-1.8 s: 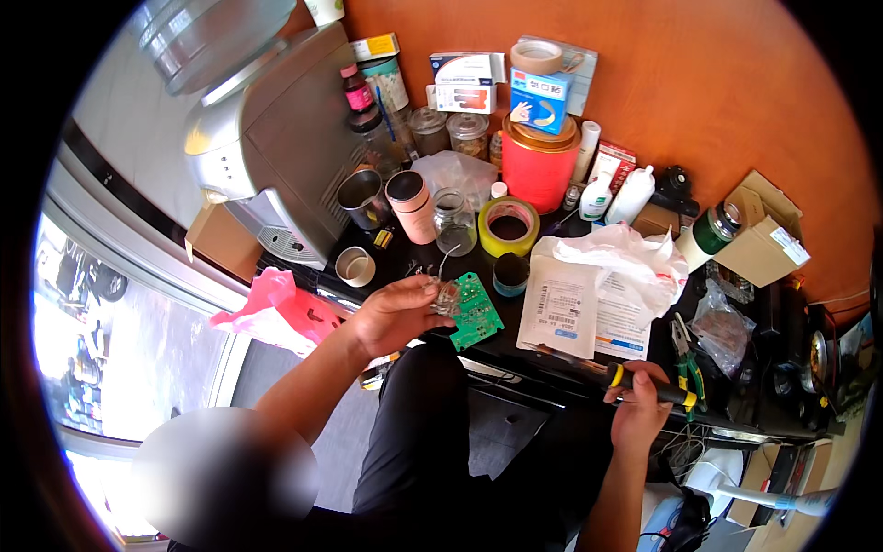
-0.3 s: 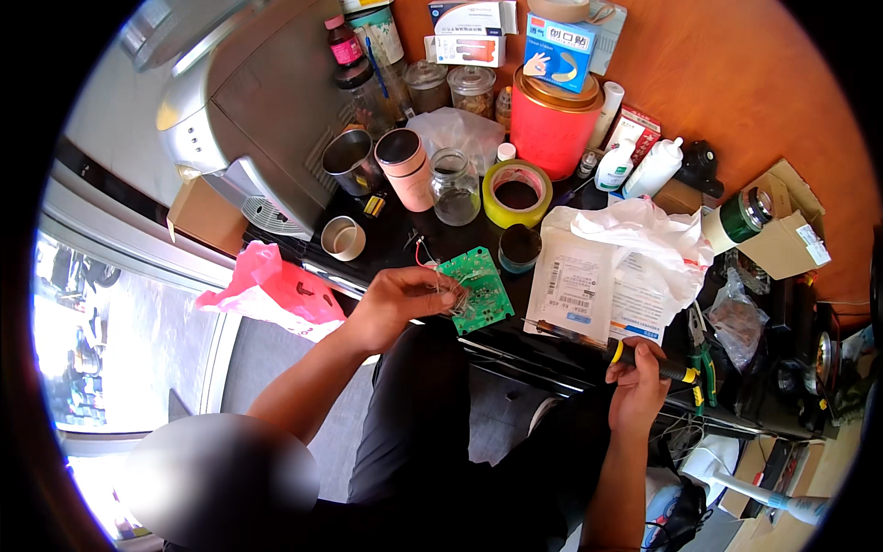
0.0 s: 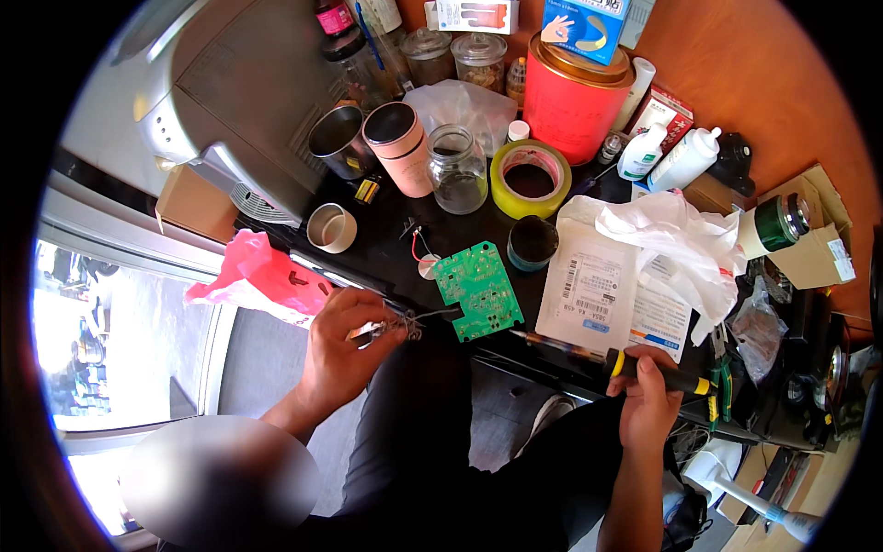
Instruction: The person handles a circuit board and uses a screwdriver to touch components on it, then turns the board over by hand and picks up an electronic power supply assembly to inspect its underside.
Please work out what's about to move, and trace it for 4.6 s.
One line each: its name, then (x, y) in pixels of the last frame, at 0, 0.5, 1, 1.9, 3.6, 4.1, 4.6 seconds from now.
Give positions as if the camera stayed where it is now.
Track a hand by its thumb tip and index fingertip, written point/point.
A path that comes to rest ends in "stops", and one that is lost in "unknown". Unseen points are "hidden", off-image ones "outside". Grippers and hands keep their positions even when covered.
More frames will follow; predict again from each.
coiled bundle of solder wire: (404, 326) (436, 320) (441, 319) (447, 321) hidden (447, 320) (443, 322)
left hand: (398, 337)/(393, 322) (428, 334)/(425, 322) (431, 334)/(430, 321) (435, 335)/(434, 322) unknown
right hand: (646, 358)/(636, 346) (634, 368)/(624, 355) stops

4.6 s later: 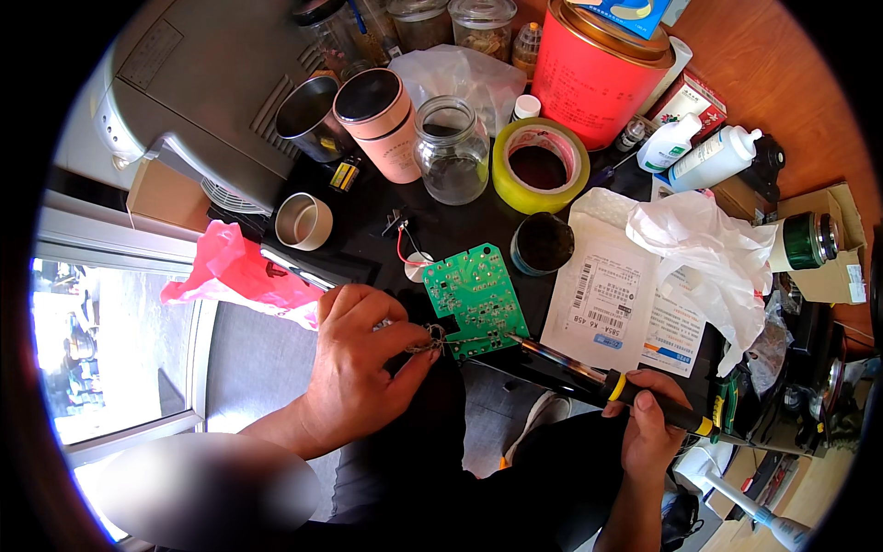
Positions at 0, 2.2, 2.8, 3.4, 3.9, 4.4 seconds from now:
black and yellow soldering iron: (615, 386) (615, 386) (615, 385) (614, 385) (619, 385) (633, 388)
right hand: (644, 395)/(635, 373) (645, 394)/(635, 371) (644, 394)/(636, 372) (644, 392)/(635, 371) (649, 394)/(640, 371) (665, 398)/(655, 375)

